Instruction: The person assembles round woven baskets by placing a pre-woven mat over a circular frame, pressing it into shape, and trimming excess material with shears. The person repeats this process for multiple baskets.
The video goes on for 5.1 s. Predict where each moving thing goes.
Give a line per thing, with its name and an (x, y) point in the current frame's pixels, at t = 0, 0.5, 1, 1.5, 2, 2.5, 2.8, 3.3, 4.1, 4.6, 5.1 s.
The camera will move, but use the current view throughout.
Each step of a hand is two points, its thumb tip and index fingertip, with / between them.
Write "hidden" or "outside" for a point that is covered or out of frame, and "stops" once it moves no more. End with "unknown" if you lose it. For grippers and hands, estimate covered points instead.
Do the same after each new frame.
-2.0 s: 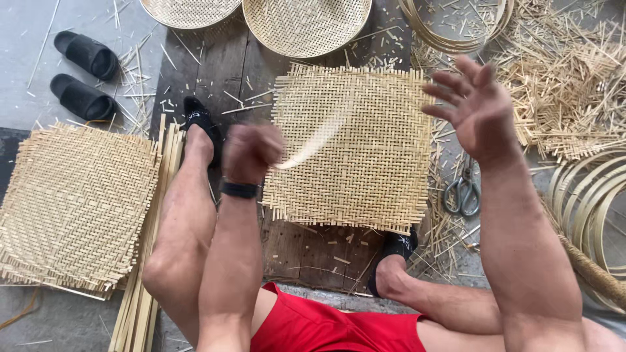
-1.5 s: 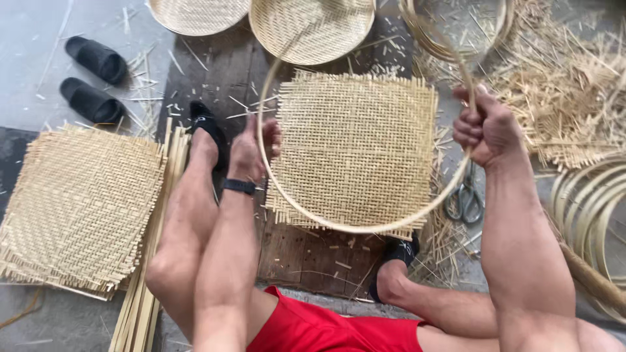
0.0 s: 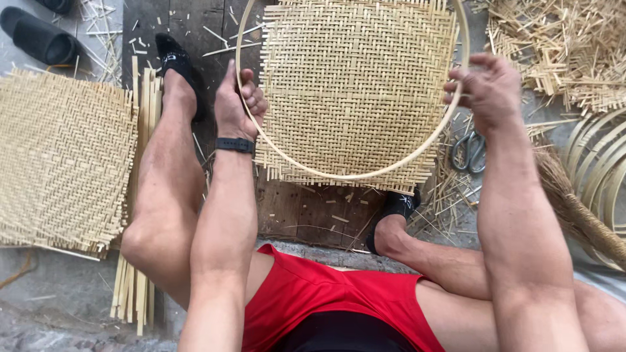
bamboo hoop: (352, 61) (348, 96) (347, 100) (345, 94) (346, 95) (346, 96) (346, 93) (346, 91) stops
woven bamboo mat: (354, 90) (354, 90) (354, 90) (354, 90) (354, 90) (347, 89) (348, 85) (348, 82) (348, 88) (347, 83) (350, 72)
left hand: (230, 60)/(245, 73) (266, 100)/(260, 95) (265, 103)/(257, 98) (265, 100)/(255, 97) (268, 100)/(261, 97) (266, 100)/(260, 98) (276, 106)/(262, 81) (326, 174)/(331, 126) (292, 167)/(314, 164) (291, 163)/(313, 158) (260, 87)/(250, 87)
right hand: (462, 69)/(465, 59) (430, 109)/(433, 97) (425, 113)/(430, 105) (422, 111)/(426, 105) (424, 111)/(429, 105) (425, 111)/(428, 105) (402, 122)/(421, 89) (351, 173)/(341, 128) (343, 165)/(335, 137) (344, 165)/(335, 136) (424, 91)/(429, 84)

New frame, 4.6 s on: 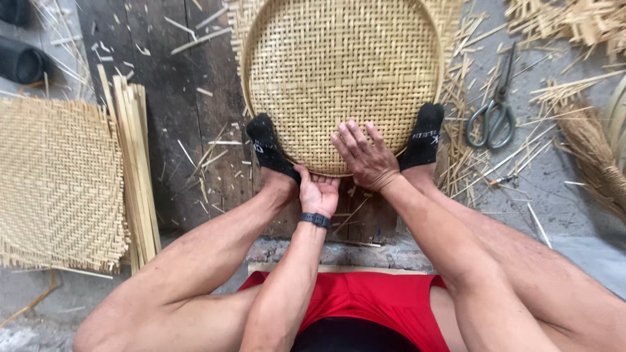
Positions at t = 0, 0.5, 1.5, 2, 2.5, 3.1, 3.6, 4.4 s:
woven bamboo mat: (341, 78) (340, 73) (340, 75) (347, 59) (350, 77) (347, 83) (343, 76) (342, 72)
left hand: (293, 163)/(316, 153) (248, 87)/(238, 87) (247, 91)/(253, 95) outside outside outside outside/(274, 9) (257, 17)/(270, 23)
right hand: (348, 162)/(335, 134) (435, 68)/(440, 59) (442, 76)/(434, 77) outside outside outside/(431, 16) outside outside

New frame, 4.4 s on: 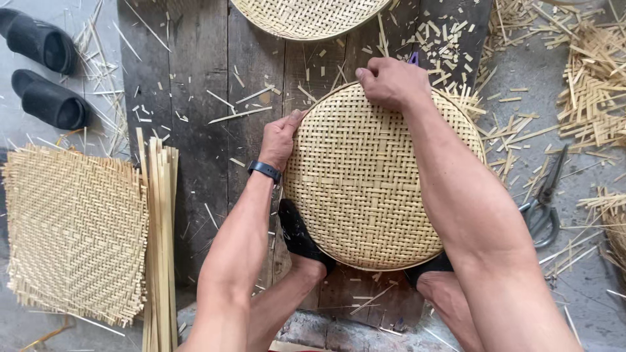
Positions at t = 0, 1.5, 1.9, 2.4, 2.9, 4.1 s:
bamboo hoop: (382, 176) (372, 167) (379, 162) (378, 190) (373, 191) (371, 193)
woven bamboo mat: (379, 176) (372, 164) (379, 159) (378, 190) (373, 191) (371, 193)
metal shears: (544, 200) (544, 200) (544, 200) (544, 200) (544, 200) (527, 203)
left hand: (299, 109)/(310, 110) (271, 149)/(275, 150) (264, 141)/(283, 137) (301, 168)/(299, 153) (311, 156)/(281, 130) (353, 188)/(326, 162)
right hand: (361, 72)/(371, 81) (498, 169)/(490, 171) (527, 151)/(483, 153) (497, 173)/(475, 170) (433, 182)/(458, 168) (499, 210)/(537, 207)

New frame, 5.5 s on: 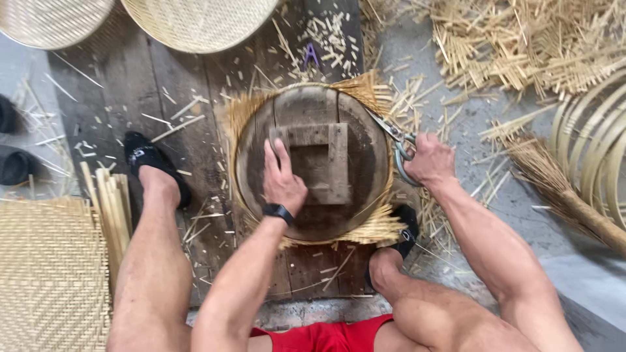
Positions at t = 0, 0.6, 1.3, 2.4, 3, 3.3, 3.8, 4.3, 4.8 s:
metal shears: (399, 140) (403, 145) (417, 147) (402, 150) (383, 112) (400, 140) (383, 119) (401, 123) (378, 114)
left hand: (292, 174)/(275, 138) (290, 168)/(284, 130) (297, 176)/(249, 170) (287, 180)/(255, 148) (289, 177)/(259, 145) (286, 174)/(266, 132) (285, 174)/(268, 130) (281, 162)/(280, 118) (292, 183)/(243, 168)
right hand: (412, 152)/(421, 148) (407, 149)/(422, 149) (411, 161)/(428, 156) (412, 159)/(420, 156) (393, 128)/(413, 118) (411, 145)/(418, 139) (393, 131)/(415, 135) (410, 140)/(412, 132) (401, 128)/(405, 120)

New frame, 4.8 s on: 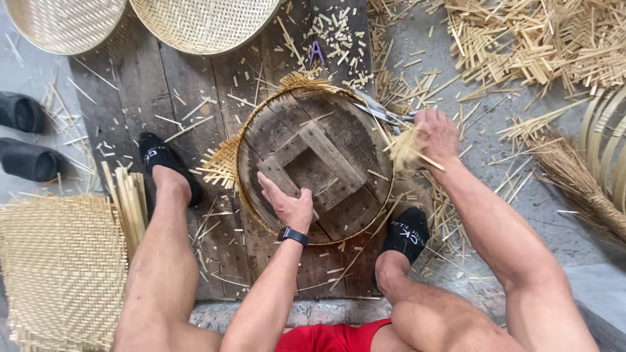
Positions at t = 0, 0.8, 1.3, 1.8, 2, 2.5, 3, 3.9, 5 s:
metal shears: (391, 118) (402, 142) (396, 121) (378, 105) (394, 124) (391, 120) (393, 128) (408, 128) (405, 139)
left hand: (304, 187)/(255, 173) (298, 185)/(257, 159) (299, 184)/(257, 159) (297, 186)/(253, 158) (290, 182)/(253, 145) (290, 179)/(261, 138) (288, 179)/(270, 131) (292, 172)/(241, 161) (285, 179)/(251, 147)
right hand: (417, 131)/(421, 123) (425, 157)/(433, 152) (422, 140)/(427, 132) (400, 120)/(412, 110) (414, 136)/(421, 138) (405, 130)/(419, 131) (410, 135)/(410, 125) (413, 141)/(432, 131) (416, 149)/(426, 147)

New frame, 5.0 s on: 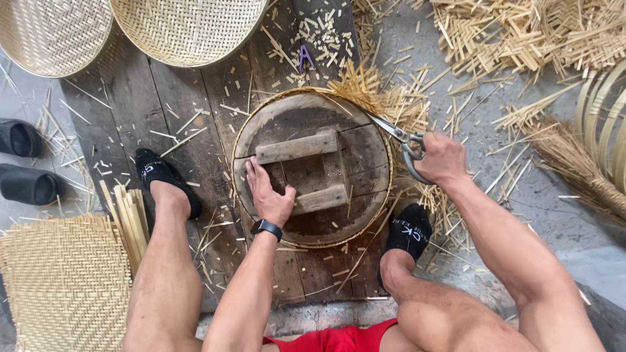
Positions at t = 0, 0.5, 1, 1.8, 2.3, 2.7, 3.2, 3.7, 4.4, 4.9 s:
bamboo hoop: (312, 168) (312, 167) (313, 167) (312, 166) (314, 172) (314, 171) (313, 172) (312, 176) (312, 180) (311, 181)
woven bamboo mat: (312, 168) (312, 167) (313, 167) (312, 166) (314, 172) (314, 171) (313, 172) (312, 176) (312, 180) (311, 181)
round wooden mold: (311, 169) (311, 169) (312, 168) (310, 168) (314, 173) (314, 172) (312, 173) (311, 177) (311, 181) (311, 182)
metal shears: (403, 139) (401, 152) (402, 142) (377, 112) (396, 133) (388, 127) (369, 111) (369, 114) (361, 117) (424, 153)
left hand: (287, 188)/(251, 159) (288, 185)/(252, 157) (288, 185)/(252, 158) (286, 185)/(251, 152) (290, 180)/(266, 139) (288, 180)/(265, 139) (286, 183)/(264, 137) (286, 180)/(275, 133) (289, 180)/(289, 135) (290, 179)/(288, 135)
right hand: (415, 148)/(425, 145) (406, 168)/(422, 164) (405, 156)/(425, 145) (402, 118)/(409, 116) (406, 145)/(425, 132) (406, 138)/(421, 134) (395, 119)/(406, 113) (383, 129)/(403, 111) (382, 132)/(396, 119) (414, 159)/(429, 159)

